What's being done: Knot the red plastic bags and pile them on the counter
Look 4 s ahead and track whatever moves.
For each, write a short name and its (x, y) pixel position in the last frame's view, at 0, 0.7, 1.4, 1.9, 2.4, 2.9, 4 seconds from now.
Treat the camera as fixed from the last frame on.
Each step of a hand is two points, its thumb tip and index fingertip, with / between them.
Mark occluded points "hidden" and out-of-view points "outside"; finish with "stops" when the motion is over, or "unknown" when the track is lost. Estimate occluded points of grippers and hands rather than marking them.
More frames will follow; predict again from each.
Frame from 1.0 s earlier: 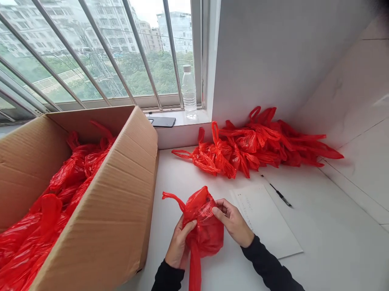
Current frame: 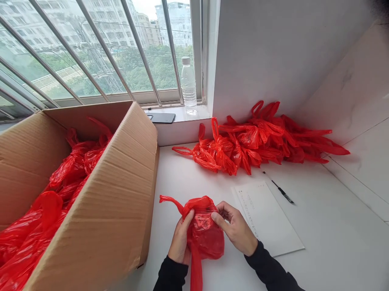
knotted red plastic bag: (204, 227) (205, 226) (208, 235) (209, 231) (210, 236) (211, 240) (222, 223)
left hand: (194, 209)/(201, 204) (201, 221)/(204, 212) (205, 223)/(199, 208) (203, 221)/(190, 205) (201, 219)/(201, 215) (203, 218)/(204, 209) (209, 233)/(200, 212)
right hand: (214, 213)/(215, 219) (213, 217)/(213, 212) (214, 213)/(206, 208) (214, 217)/(208, 211) (216, 217)/(211, 212) (217, 220)/(211, 213) (228, 207)/(223, 201)

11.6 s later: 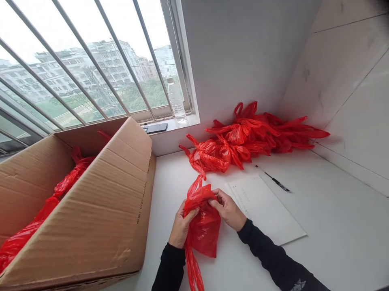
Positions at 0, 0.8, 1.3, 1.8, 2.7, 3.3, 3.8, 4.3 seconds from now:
knotted red plastic bag: (204, 220) (206, 220) (209, 221) (207, 220) (206, 218) (203, 211) (205, 212) (204, 207)
left hand: (199, 208)/(198, 199) (206, 210)/(204, 205) (208, 211)/(193, 196) (203, 210)/(192, 199) (206, 210)/(202, 203) (203, 212)/(195, 199) (205, 213)/(200, 199) (203, 212)/(196, 195)
right hand: (209, 199)/(207, 198) (210, 199)/(208, 192) (214, 198)/(214, 190) (212, 198)/(211, 190) (210, 199)/(209, 190) (210, 201)/(209, 189) (210, 200)/(208, 201) (210, 199)/(210, 200)

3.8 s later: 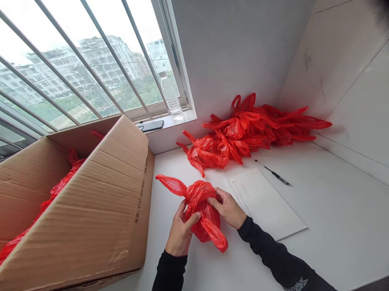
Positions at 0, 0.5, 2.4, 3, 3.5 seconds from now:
knotted red plastic bag: (202, 209) (201, 205) (193, 208) (203, 201) (204, 203)
left hand: (202, 211)/(198, 197) (201, 210)/(194, 192) (192, 202)/(181, 189) (197, 209)/(194, 197) (188, 205)/(185, 197)
right hand: (207, 198)/(206, 198) (208, 197)/(208, 197) (211, 190)/(203, 194) (212, 193)/(210, 192) (208, 198)/(206, 189)

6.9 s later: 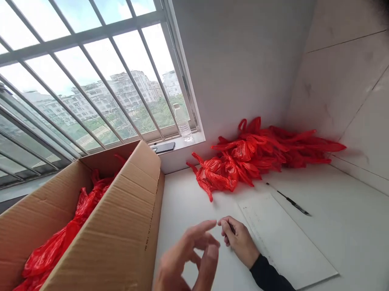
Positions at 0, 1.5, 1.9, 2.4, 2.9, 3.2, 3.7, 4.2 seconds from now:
knotted red plastic bag: (215, 175) (215, 207) (223, 217) (215, 219) (218, 221) (218, 219) (214, 226) (216, 227)
right hand: (222, 219)/(218, 226) (230, 214)/(229, 204) (225, 214)/(222, 207) (225, 213)/(223, 211) (224, 215)/(224, 213) (225, 215)/(224, 216) (226, 214)/(221, 212) (223, 217)/(219, 212)

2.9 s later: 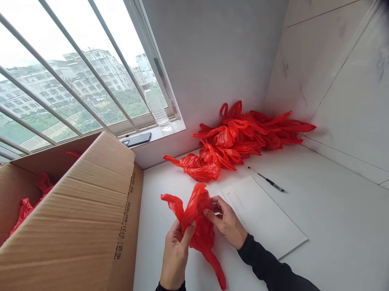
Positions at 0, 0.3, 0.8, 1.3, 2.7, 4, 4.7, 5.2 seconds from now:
knotted red plastic bag: (198, 219) (198, 218) (194, 225) (197, 226) (201, 228) (200, 226) (203, 225) (203, 226)
left hand: (194, 222)/(193, 208) (198, 218)/(195, 211) (191, 219)/(191, 217) unknown

